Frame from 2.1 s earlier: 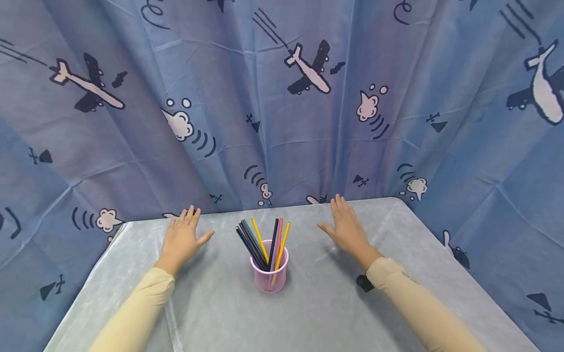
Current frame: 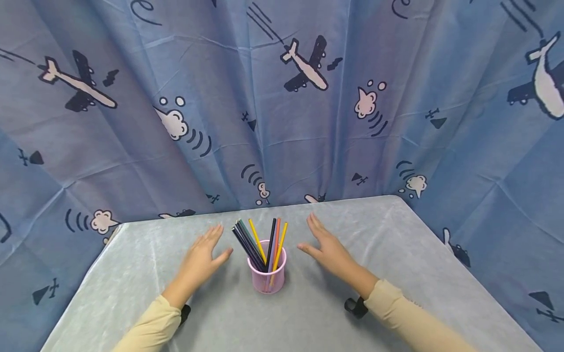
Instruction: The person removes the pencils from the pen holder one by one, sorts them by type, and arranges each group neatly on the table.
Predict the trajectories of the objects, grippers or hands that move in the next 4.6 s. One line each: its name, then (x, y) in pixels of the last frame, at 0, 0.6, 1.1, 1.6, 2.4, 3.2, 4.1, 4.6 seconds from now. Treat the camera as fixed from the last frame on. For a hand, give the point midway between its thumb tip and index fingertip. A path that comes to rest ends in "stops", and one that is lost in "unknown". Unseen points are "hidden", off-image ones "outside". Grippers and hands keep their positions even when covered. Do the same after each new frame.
left hand: (238, 237) (242, 241) (246, 244) (250, 248) (258, 253) stops
right hand: (312, 230) (310, 234) (307, 237) (305, 239) (302, 243) (297, 238) (294, 235) (293, 233)

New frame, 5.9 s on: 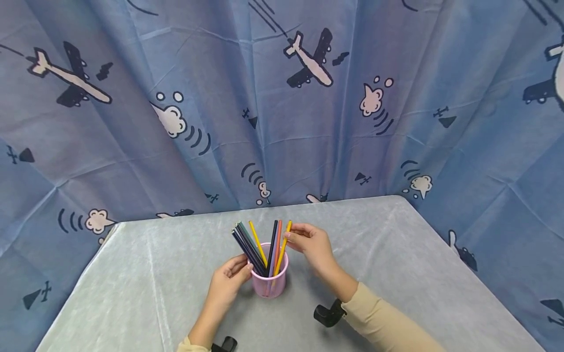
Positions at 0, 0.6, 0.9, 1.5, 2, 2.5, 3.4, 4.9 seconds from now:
yellow pencil with blue eraser: (282, 254) (283, 248) (285, 243) (288, 234) (293, 230) (303, 227) (310, 241) (313, 255)
right hand: (296, 231) (297, 222) (298, 218) (301, 209) (307, 204) (319, 201) (324, 211) (320, 227)

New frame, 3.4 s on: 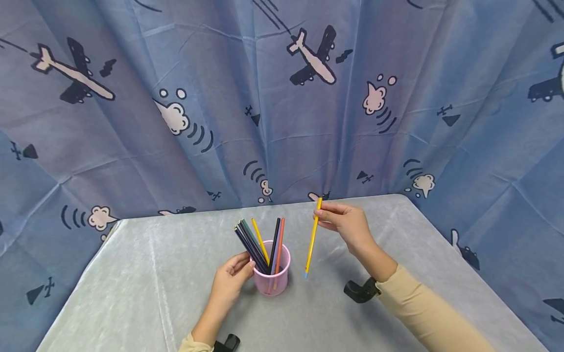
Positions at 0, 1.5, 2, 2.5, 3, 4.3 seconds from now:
yellow pencil with blue eraser: (313, 239) (315, 254) (313, 258) (311, 264) (309, 267) (310, 271)
right hand: (327, 209) (322, 225) (320, 229) (317, 234) (315, 238) (312, 245)

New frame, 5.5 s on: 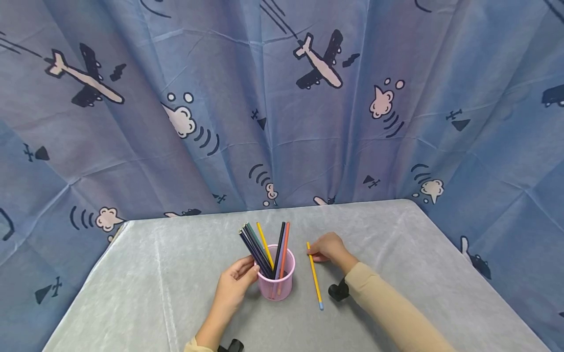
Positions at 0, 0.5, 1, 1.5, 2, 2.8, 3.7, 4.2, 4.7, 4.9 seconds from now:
right hand: (319, 251) (320, 252) (321, 247) (317, 240) (309, 239) (299, 237) (294, 236) (294, 235) (297, 229) (298, 226)

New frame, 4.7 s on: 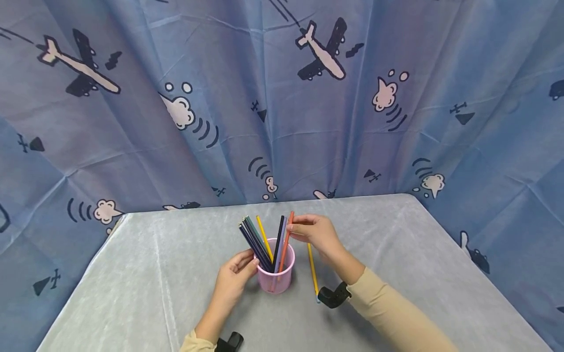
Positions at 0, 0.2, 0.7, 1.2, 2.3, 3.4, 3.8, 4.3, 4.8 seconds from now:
orange-red pencil with yellow eraser: (285, 246) (286, 243) (292, 235) (298, 228) (316, 234) (326, 245) (328, 247) (329, 252) (329, 256)
right hand: (298, 223) (299, 221) (305, 210) (311, 203) (326, 206) (334, 217) (337, 218) (337, 223) (334, 228)

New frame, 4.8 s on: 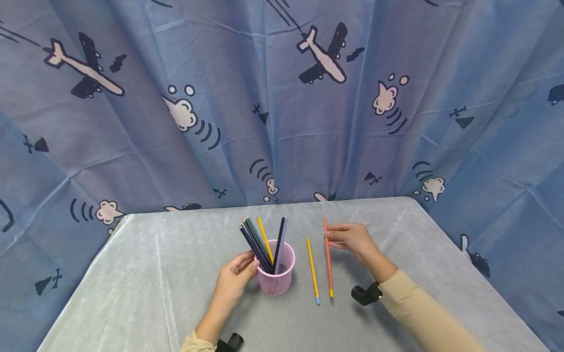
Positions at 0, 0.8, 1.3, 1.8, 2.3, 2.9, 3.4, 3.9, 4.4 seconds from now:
orange-red pencil with yellow eraser: (329, 258) (325, 263) (324, 265) stops
right hand: (334, 231) (330, 237) (327, 238) (327, 243) (326, 244) (326, 247) (326, 248) (326, 247) (326, 237)

